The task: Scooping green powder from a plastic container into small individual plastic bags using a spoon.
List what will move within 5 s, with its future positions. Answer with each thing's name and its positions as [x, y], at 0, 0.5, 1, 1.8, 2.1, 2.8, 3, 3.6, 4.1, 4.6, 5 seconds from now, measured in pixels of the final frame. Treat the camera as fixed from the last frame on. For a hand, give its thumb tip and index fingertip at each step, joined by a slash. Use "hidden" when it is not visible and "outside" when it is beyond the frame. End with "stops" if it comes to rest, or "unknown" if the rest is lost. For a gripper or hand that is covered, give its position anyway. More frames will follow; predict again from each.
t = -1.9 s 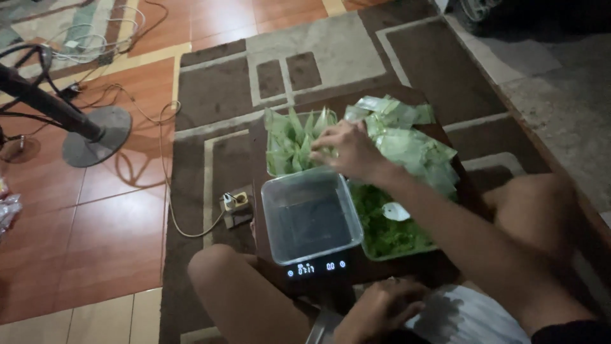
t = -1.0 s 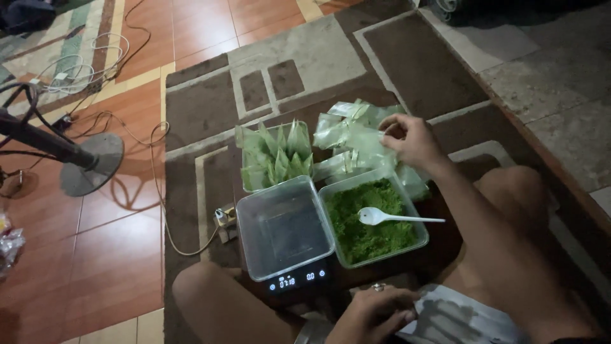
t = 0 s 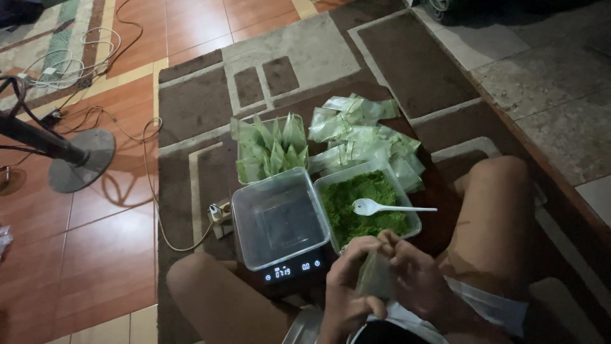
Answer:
white plastic spoon: [380, 207] [380, 207] [380, 207] [384, 201] [393, 181] [377, 189] [377, 188] [380, 187] [392, 184] [419, 219] [407, 242]
small clear plastic bag: [376, 275] [370, 285] [362, 275] [359, 278] [361, 278] [362, 275] [365, 277] [366, 276] [373, 268] [382, 254] [386, 256]
left hand: [386, 315]/[384, 248] [403, 316]/[384, 274] [368, 292]/[369, 257] [396, 289]/[369, 268] [396, 281]/[377, 268] [396, 277]/[380, 252] [400, 279]/[383, 251] [401, 275]/[383, 251] [403, 269]/[383, 244] [401, 253]/[382, 246] [405, 261]/[385, 241]
right hand: [383, 283]/[390, 268] [388, 263]/[381, 252] [424, 218]/[420, 208] [402, 201]/[404, 194] [406, 189]/[410, 182] [390, 194]/[391, 188] [391, 194]/[393, 188] [402, 188]/[399, 186] [436, 177]/[432, 177] [468, 183]/[456, 189] [423, 237]/[424, 243]

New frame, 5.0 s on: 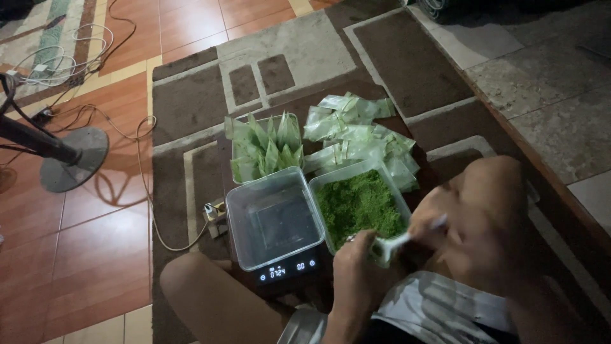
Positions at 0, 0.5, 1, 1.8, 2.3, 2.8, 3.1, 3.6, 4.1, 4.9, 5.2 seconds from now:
white plastic spoon: [401, 240] [403, 272] [416, 228] [354, 190] [357, 185] [410, 198] [404, 240] [396, 273] [410, 259] [348, 196] [341, 193]
small clear plastic bag: [380, 254] [394, 276] [383, 265] [388, 273] [385, 270] [376, 260] [378, 262] [389, 279] [385, 272] stops
left hand: [399, 259]/[380, 239] [413, 283]/[402, 262] [409, 270]/[397, 248] [415, 276]/[400, 270] [411, 273]/[396, 267] [400, 260]/[386, 254] [402, 264]/[384, 245] [412, 287]/[398, 269] [408, 278]/[394, 254] [408, 277]/[395, 268] [411, 278]/[395, 267]
right hand: [417, 235]/[419, 241] [413, 291]/[415, 284] [481, 206]/[467, 219] [368, 196]/[366, 189] [387, 179]/[380, 179] [457, 161]/[444, 169] [430, 220]/[425, 236] [410, 285]/[410, 290] [445, 257]/[438, 262] [364, 201]/[361, 193] [357, 201]/[354, 191]

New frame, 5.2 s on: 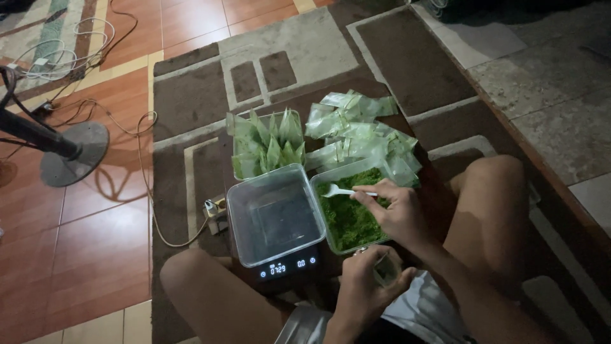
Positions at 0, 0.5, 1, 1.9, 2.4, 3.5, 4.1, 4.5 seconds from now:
white plastic spoon: [343, 191] [349, 186] [401, 192] [395, 270] [426, 232] [357, 191] [349, 192] [351, 189]
small clear plastic bag: [385, 270] [380, 268] [378, 264] [385, 271] [371, 262] [356, 276] [362, 274] [361, 273]
left hand: [411, 276]/[396, 265] [408, 273]/[395, 262] [406, 265]/[391, 266] [403, 281]/[395, 262] [398, 268]/[387, 250] [388, 276]/[370, 274] [394, 279]/[379, 275] [394, 276]/[379, 274]
right hand: [358, 199]/[356, 189] [372, 189]/[366, 186] [451, 170]/[438, 174] [413, 289]/[411, 287] [495, 237]/[478, 235] [375, 196]/[370, 190] [361, 198]/[357, 192] [370, 193]/[363, 191]

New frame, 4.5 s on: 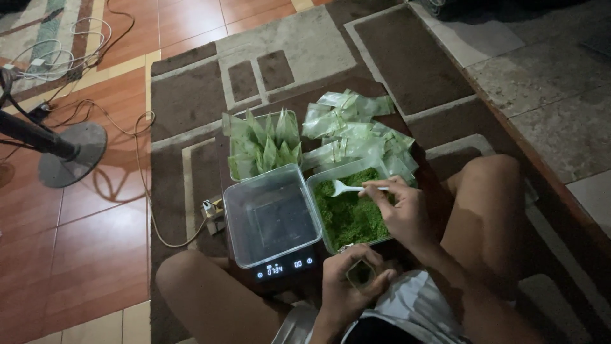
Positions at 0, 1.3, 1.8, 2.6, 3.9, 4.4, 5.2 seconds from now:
white plastic spoon: [350, 188] [380, 258] [397, 271] [411, 234] [390, 200] [387, 200] [384, 201]
small clear plastic bag: [360, 273] [374, 259] [384, 272] [368, 262] [310, 231] [310, 231] [293, 219]
left hand: [393, 275]/[378, 273] [402, 260]/[385, 244] [413, 286]/[398, 273] [395, 270]/[385, 260] [318, 216]/[293, 191] [315, 217]/[292, 197] [280, 211]/[267, 185]
right hand: [369, 192]/[363, 191] [392, 263]/[396, 272] [411, 288]/[414, 293] [477, 231]/[460, 236] [424, 186]/[413, 188] [411, 196]/[408, 184] [438, 181]/[441, 170]

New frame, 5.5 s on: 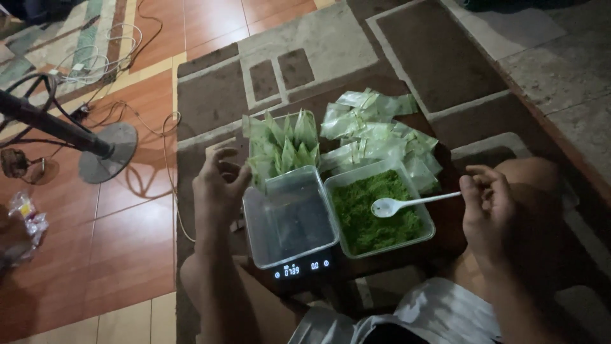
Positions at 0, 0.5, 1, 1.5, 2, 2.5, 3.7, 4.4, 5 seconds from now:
small clear plastic bag: [260, 172] [261, 151] [261, 145] [263, 151] [262, 143] [259, 142] [260, 151] stops
left hand: [247, 172]/[236, 153] [244, 147]/[236, 133] [245, 142]/[236, 127] [256, 148]/[250, 133] [254, 145]/[251, 128] [243, 142]/[235, 133] [290, 194]/[293, 167] [272, 184]/[288, 167] [274, 186]/[282, 168]
right hand: [466, 183]/[467, 172] [472, 183]/[472, 172] [472, 184]/[471, 174] [470, 185]/[469, 174] [470, 186]/[471, 175] [469, 185]/[468, 174] [464, 186]/[465, 175] [471, 186]/[470, 176] [488, 173]/[485, 168]

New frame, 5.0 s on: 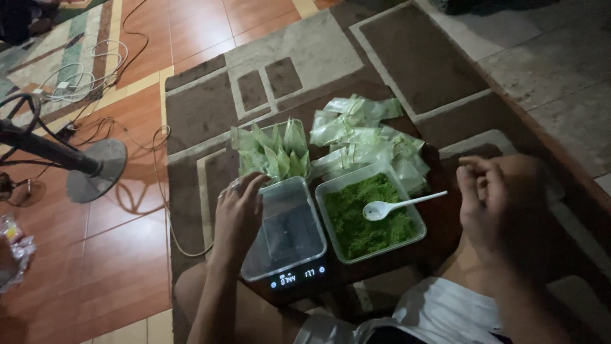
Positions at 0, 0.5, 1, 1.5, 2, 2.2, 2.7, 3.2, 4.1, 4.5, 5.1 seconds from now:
white plastic spoon: [393, 205] [393, 205] [393, 205] [393, 205] [393, 205] [393, 205] [390, 209] [370, 201] [363, 196] [364, 206] [396, 186]
small clear plastic bag: hidden [397, 150] [392, 145] [405, 249] [400, 274] [392, 270] [407, 298] [403, 287] [397, 286] [401, 289] [392, 266]
left hand: [261, 196]/[268, 178] [331, 262]/[319, 240] [364, 283]/[358, 265] [414, 302]/[376, 225] [422, 301]/[393, 242] [409, 294]/[384, 241] [420, 312]/[411, 269] [409, 305]/[407, 263] [417, 308]/[397, 260] [420, 309]/[402, 262] [410, 270]/[383, 234]
right hand: [464, 170]/[461, 165] [392, 154]/[398, 142] [393, 150]/[390, 136] [434, 260]/[426, 239] [418, 287]/[416, 263] [414, 280]/[412, 264] [424, 204]/[426, 176] [388, 201]/[393, 182] [381, 184]/[386, 182] [379, 193]/[385, 193] [429, 164]/[426, 166]

